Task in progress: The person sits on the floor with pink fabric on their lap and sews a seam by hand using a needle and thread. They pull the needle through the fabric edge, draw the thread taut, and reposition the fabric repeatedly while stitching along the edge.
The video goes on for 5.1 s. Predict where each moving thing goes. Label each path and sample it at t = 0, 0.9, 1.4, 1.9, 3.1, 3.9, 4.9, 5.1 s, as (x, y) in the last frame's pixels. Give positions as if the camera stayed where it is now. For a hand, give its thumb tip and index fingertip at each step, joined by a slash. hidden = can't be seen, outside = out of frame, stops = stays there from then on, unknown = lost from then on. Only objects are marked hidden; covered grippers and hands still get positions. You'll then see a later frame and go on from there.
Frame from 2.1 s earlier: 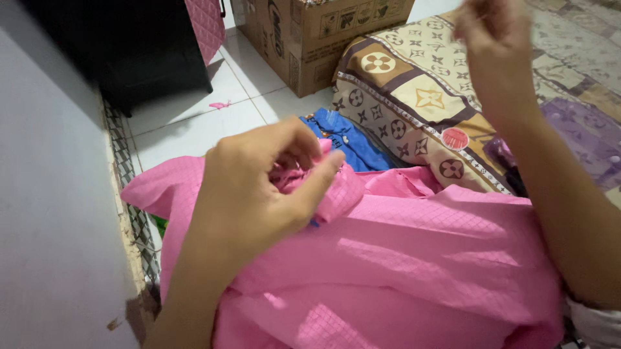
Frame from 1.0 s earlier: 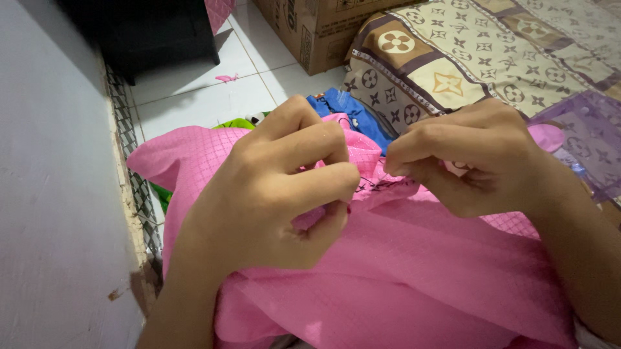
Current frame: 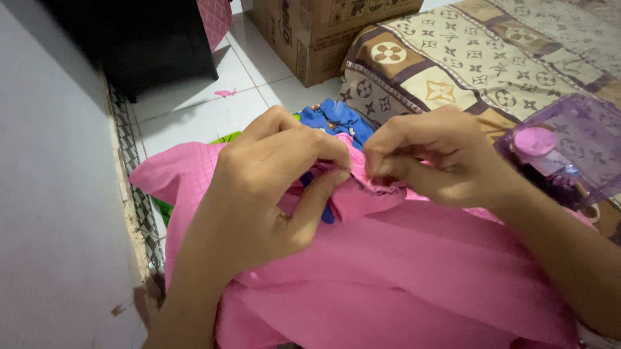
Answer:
sewing needle with black thread: (367, 177) (351, 148) (355, 154) (407, 151) (378, 124) (374, 169) (363, 156) (357, 152)
blue clothespin: (318, 199) (319, 197) (320, 197) (320, 198) (320, 200) (320, 199) (325, 200) (330, 206)
left hand: (339, 177)/(346, 164) (339, 155)/(335, 139) (335, 154)/(337, 140) (333, 152)/(334, 139) (329, 151)/(330, 140) (330, 152)/(325, 142) (337, 153)/(332, 146) (343, 167)/(343, 158)
right hand: (378, 170)/(376, 172) (370, 162)/(364, 158) (381, 172)/(365, 164) (442, 131)/(440, 136) (411, 140)/(416, 146) (387, 181)/(370, 127) (375, 167)/(382, 117) (362, 156)/(377, 106)

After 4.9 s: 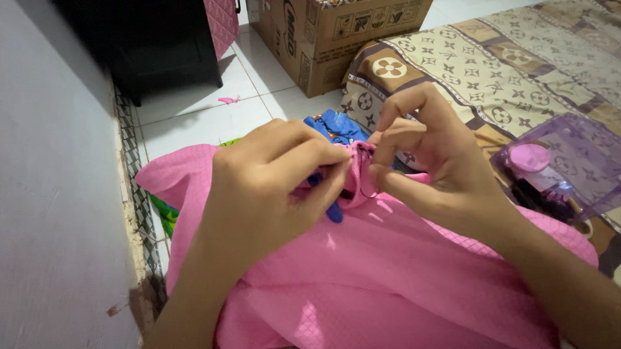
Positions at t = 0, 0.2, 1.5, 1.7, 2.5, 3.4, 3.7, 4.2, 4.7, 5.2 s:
sewing needle with black thread: (367, 167) (361, 163) (360, 136) (373, 121) hidden (351, 154) (351, 158) (352, 152) stops
left hand: (344, 163)/(339, 156) (348, 176)/(350, 168) (349, 176)/(348, 168) (350, 175)/(347, 166) (341, 172)/(339, 164) (339, 171)/(335, 161) (338, 169)/(335, 158) (340, 163)/(340, 152) stops
right hand: (378, 178)/(386, 130) (366, 166)/(382, 120) (374, 138)/(369, 140) (387, 112)/(381, 119) unknown

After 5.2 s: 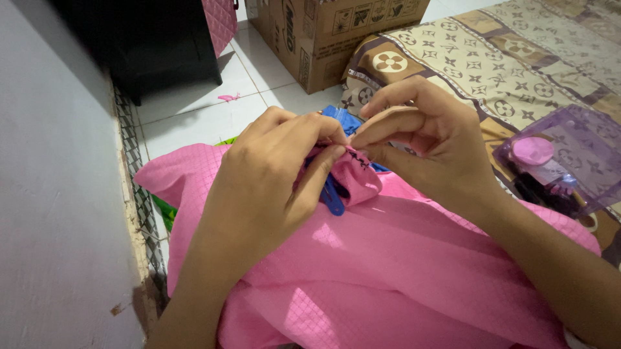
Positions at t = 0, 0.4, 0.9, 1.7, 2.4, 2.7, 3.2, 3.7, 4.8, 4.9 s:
pink fabric: (369, 254) (368, 256) (376, 250) (369, 248) (358, 255) (351, 256) (351, 257) (353, 258) stops
sewing needle with black thread: (350, 144) (349, 146) (346, 144) (350, 141) (345, 144) (373, 119) (365, 157) (356, 152) (344, 155) (344, 156)
left hand: (339, 157)/(334, 144) (339, 157)/(334, 146) (337, 152)/(335, 138) (342, 148)/(337, 135) (332, 152)/(327, 136) (326, 159)/(317, 136) (326, 152)/(325, 130) (322, 158)/(320, 143) (328, 160)/(326, 152) (329, 159)/(328, 148)
right hand: (367, 150)/(371, 109) (367, 153)/(371, 110) (363, 152)/(367, 108) (363, 147)/(375, 104) (360, 157)/(354, 147) (384, 121)/(386, 127) (378, 158)/(368, 116) (365, 157)/(367, 110) (357, 158)/(368, 100) (357, 160)/(370, 97)

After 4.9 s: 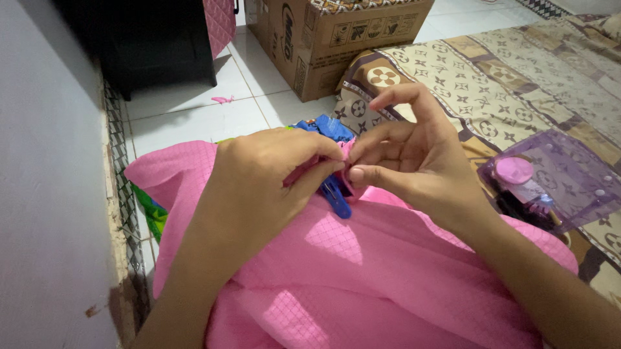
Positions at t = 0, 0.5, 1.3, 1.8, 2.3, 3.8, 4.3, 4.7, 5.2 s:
sewing needle with black thread: (347, 163) (339, 153) (387, 112) (472, 71) (536, 56) (407, 139) (358, 145) (364, 148) (408, 77)
left hand: (336, 164)/(336, 154) (325, 167)/(321, 132) (321, 155)/(317, 144) (320, 155)/(319, 146) (319, 159)/(316, 145) (326, 166)/(319, 156) (324, 169)/(320, 157) (326, 171)/(321, 160) (325, 180)/(324, 171)
right hand: (360, 168)/(376, 109) (356, 170)/(345, 143) (398, 105)/(393, 111) (484, 47)/(481, 60) (555, 24)/(542, 46) (432, 143)/(408, 137) (379, 125)/(348, 137) (372, 146)/(370, 150) (408, 72)/(415, 82)

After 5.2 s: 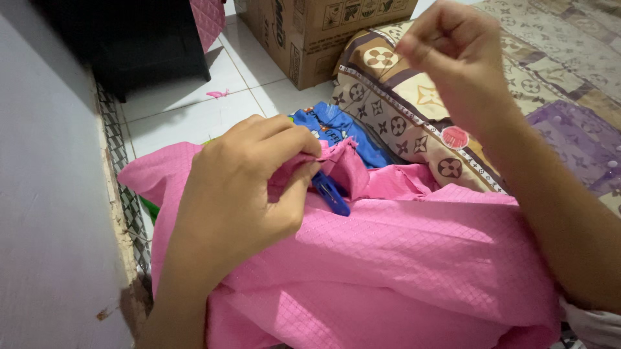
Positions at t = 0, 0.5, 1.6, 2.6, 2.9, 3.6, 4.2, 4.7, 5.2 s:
pink fabric: (359, 252) (361, 253) (369, 241) stops
sewing needle with black thread: (396, 51) (359, 77) (406, 68) (409, 65) (446, 44) (434, 29) (408, 25) (419, 22) (408, 49)
blue clothespin: (330, 193) (331, 189) (315, 162) (315, 162) (315, 162) (315, 162) (315, 162) (315, 162) (275, 133)
left hand: (310, 169)/(307, 160) (310, 162)/(308, 145) (412, 142)/(378, 83) outside outside/(347, 12) (417, 26)/(420, 22) (404, 17)/(403, 12) (370, 19)/(378, 8) (316, 81)/(309, 94)
right hand: (396, 45)/(405, 55) (371, 85)/(371, 82) (421, 72)/(418, 79) (422, 77)/(405, 80) outside/(477, 24) (516, 12)/(488, 57) (422, 27)/(397, 41) (466, 4)/(461, 17) (472, 29)/(467, 39)

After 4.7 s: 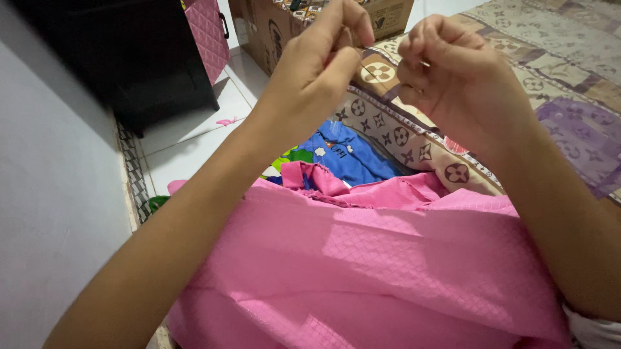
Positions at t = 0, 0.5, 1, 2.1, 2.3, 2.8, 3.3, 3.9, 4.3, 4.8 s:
pink fabric: (364, 257) (374, 256) (364, 255) (359, 249) (360, 247) (360, 248) (362, 247) stops
sewing needle with black thread: (396, 50) (390, 74) (385, 94) (443, 43) (444, 50) (427, 63) (368, 106) (367, 118) (360, 126) (361, 131)
blue clothespin: (307, 181) (277, 158) (303, 151) (325, 151) (305, 151) (298, 159) (315, 154) (302, 154) stops
left hand: (352, 52)/(358, 42) (313, 106)/(308, 119) (349, 81)/(354, 94) (331, 121)/(339, 115) (325, 106)/(329, 109) (324, 129)/(317, 119) (335, 109)/(328, 96) (323, 120)/(328, 82) (333, 127)/(337, 108) (344, 126)/(343, 113)
right hand: (436, 32)/(434, 42) (451, 48)/(448, 58) (393, 62)/(385, 72) (483, 17)/(477, 44) (463, 32)/(462, 53) (435, 50)/(429, 60) (382, 99)/(372, 109) (382, 115)/(371, 109) (384, 121)/(372, 117) (378, 129)/(368, 124)

